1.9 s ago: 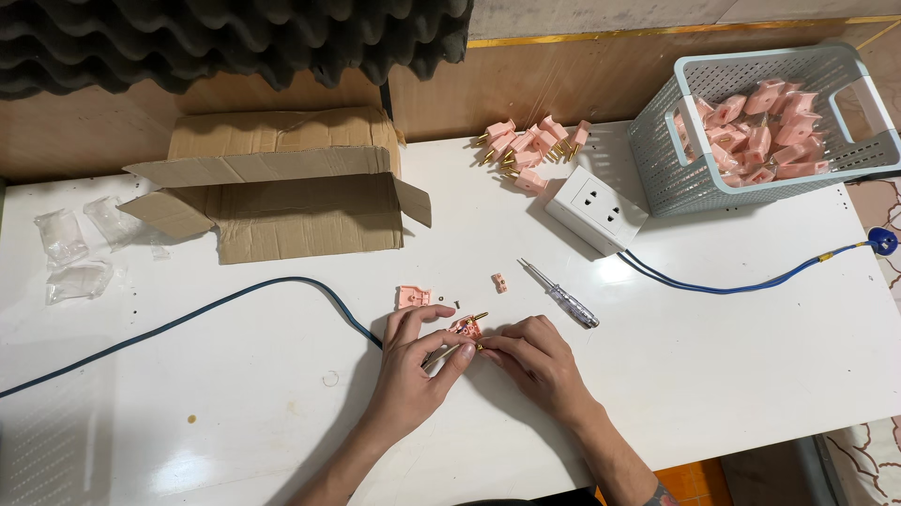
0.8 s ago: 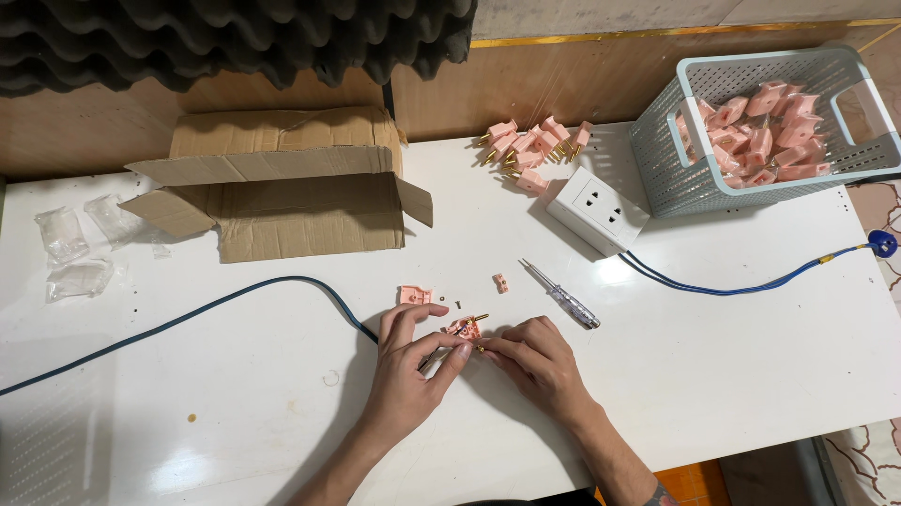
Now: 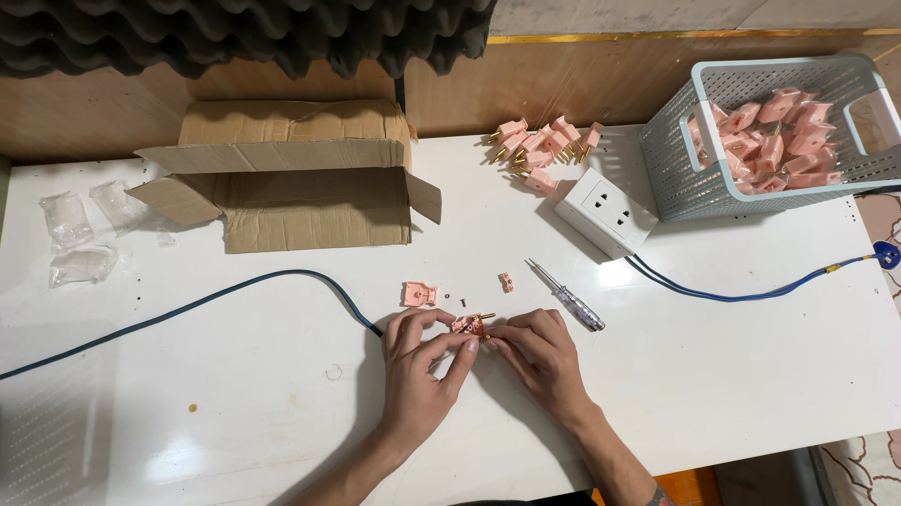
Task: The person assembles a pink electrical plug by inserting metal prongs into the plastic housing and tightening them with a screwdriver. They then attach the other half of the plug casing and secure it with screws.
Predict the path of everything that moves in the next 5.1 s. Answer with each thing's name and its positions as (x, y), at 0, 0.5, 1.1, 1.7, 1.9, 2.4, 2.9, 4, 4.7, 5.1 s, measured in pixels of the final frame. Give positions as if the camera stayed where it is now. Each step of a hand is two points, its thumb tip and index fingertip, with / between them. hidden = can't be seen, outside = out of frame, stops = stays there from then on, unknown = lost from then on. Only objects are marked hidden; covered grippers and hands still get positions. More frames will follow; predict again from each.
brass plug prong: (486, 336) (481, 327) (480, 328) (485, 330) (488, 331) (485, 341) (504, 335) (489, 335) (487, 346) (486, 352)
left hand: (472, 344)/(476, 345) (471, 335)/(467, 328) (467, 331)/(464, 322) (468, 331)/(461, 324) (483, 344)/(471, 316) (479, 340)/(475, 335) (472, 336)/(470, 336) (463, 334)/(466, 313) (479, 347)/(479, 328) (477, 352)/(482, 330)
right hand: (495, 339)/(490, 330) (493, 333)/(482, 322) (500, 335)/(486, 322) (500, 333)/(488, 324) (502, 333)/(489, 329) (492, 351)/(482, 334) (509, 337)/(504, 332) (494, 341)/(490, 331) (492, 340)/(492, 342) (494, 354)/(495, 350)

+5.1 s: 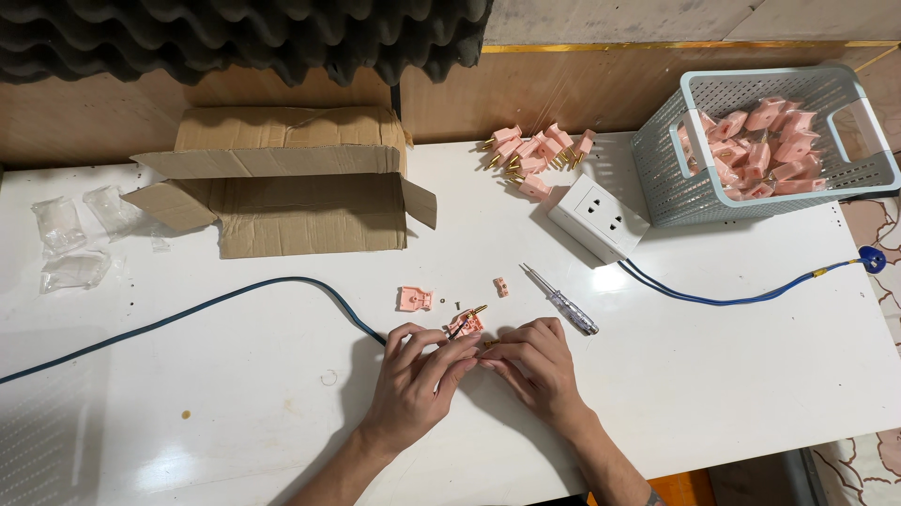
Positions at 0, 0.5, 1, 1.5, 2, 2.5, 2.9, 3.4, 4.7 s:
brass plug prong: (481, 356) (488, 346) (491, 344) (485, 354) (485, 351) (494, 344) (490, 344) (494, 348) (499, 348)
dark blue power cable: (208, 302) (207, 307) (208, 309) (210, 316) (205, 320) (206, 321) (210, 319) stops
left hand: (473, 356)/(478, 334) (472, 354)/(473, 337) (469, 353)/(470, 349) (472, 358)/(476, 354) (473, 359)/(477, 357) (474, 355)/(475, 353) (471, 352)/(474, 333) (472, 351)/(469, 320) (475, 357)/(477, 337)
right hand: (490, 358)/(490, 354) (495, 356)/(488, 353) (487, 363)/(494, 344) (495, 352)/(498, 353) (496, 355)/(501, 355) (489, 354)/(511, 321) (488, 349)/(485, 338) (501, 344)/(492, 344) (509, 350)/(501, 342)

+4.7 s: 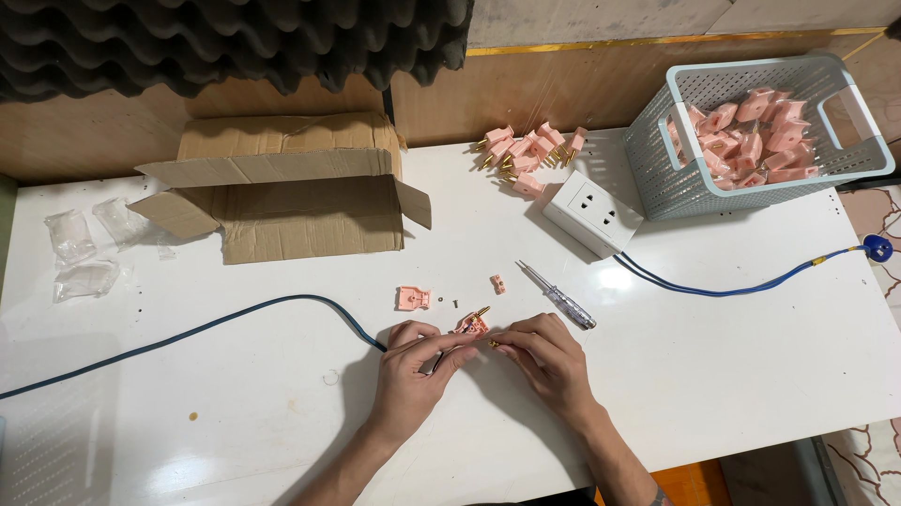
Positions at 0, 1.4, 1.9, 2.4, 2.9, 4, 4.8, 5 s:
left hand: (471, 352)/(472, 333) (470, 352)/(469, 351) (474, 355)/(476, 345) (479, 361)/(481, 360) (478, 361)/(480, 360) (485, 370)/(478, 357) (478, 361)/(476, 343) (478, 357)/(475, 347)
right hand: (504, 345)/(496, 337) (491, 347)/(487, 338) (492, 348)/(485, 341) (491, 358)/(493, 352) (490, 366)/(487, 356) (496, 356)/(484, 348) stops

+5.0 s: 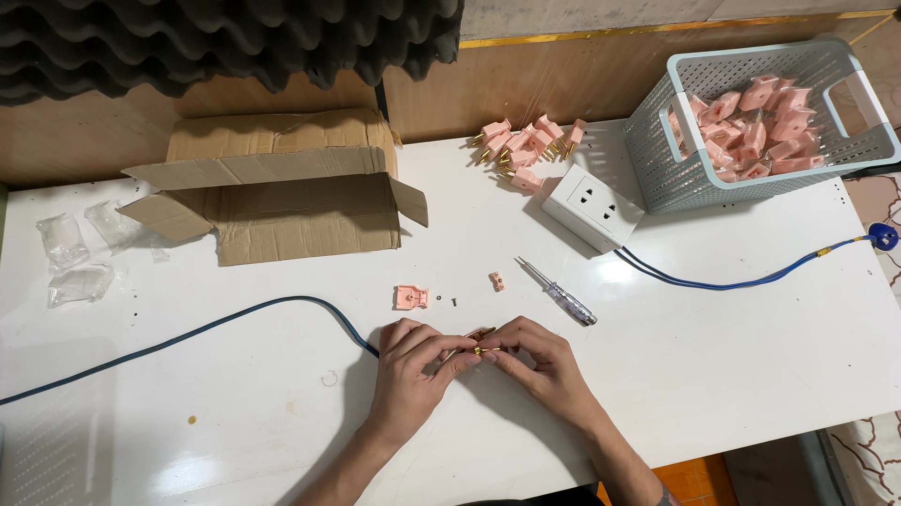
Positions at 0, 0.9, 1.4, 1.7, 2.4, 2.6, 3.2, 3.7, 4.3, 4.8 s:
pink plug housing with brass pin: (476, 337) (477, 342) (473, 340) (473, 339) (472, 337) (472, 339) (475, 344) (477, 344) (479, 346) (485, 362)
left hand: (477, 357)/(474, 347) (469, 351)/(467, 340) (469, 354)/(476, 338) (468, 352)/(472, 341) (472, 357)/(478, 349) (472, 357)/(475, 355) (470, 356)/(472, 323) (470, 351)/(472, 326) (469, 358)/(469, 350) (471, 359)/(471, 355)

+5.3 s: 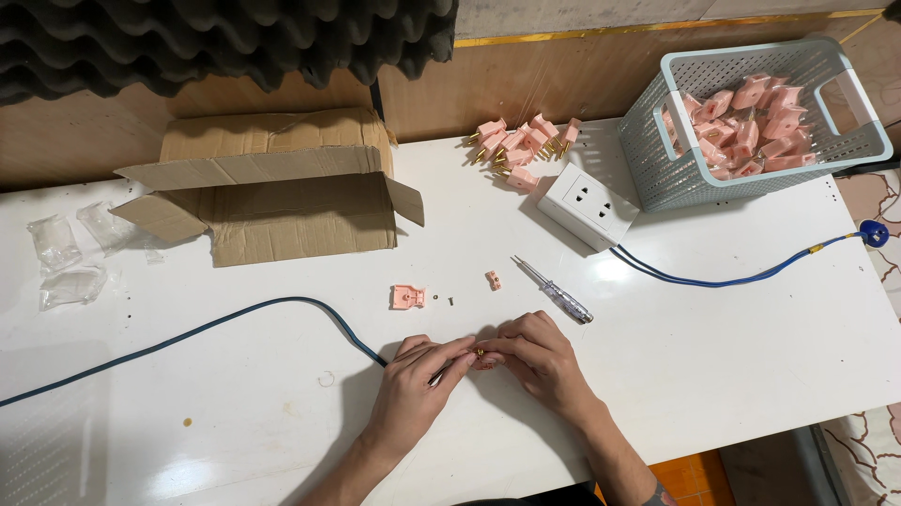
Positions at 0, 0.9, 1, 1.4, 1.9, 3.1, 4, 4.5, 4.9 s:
left hand: (470, 359)/(472, 343) (476, 361)/(472, 356) (474, 361)/(471, 354) (471, 363)/(474, 348) (469, 361)/(471, 320) (466, 356)/(465, 357) (478, 368)/(472, 341) stops

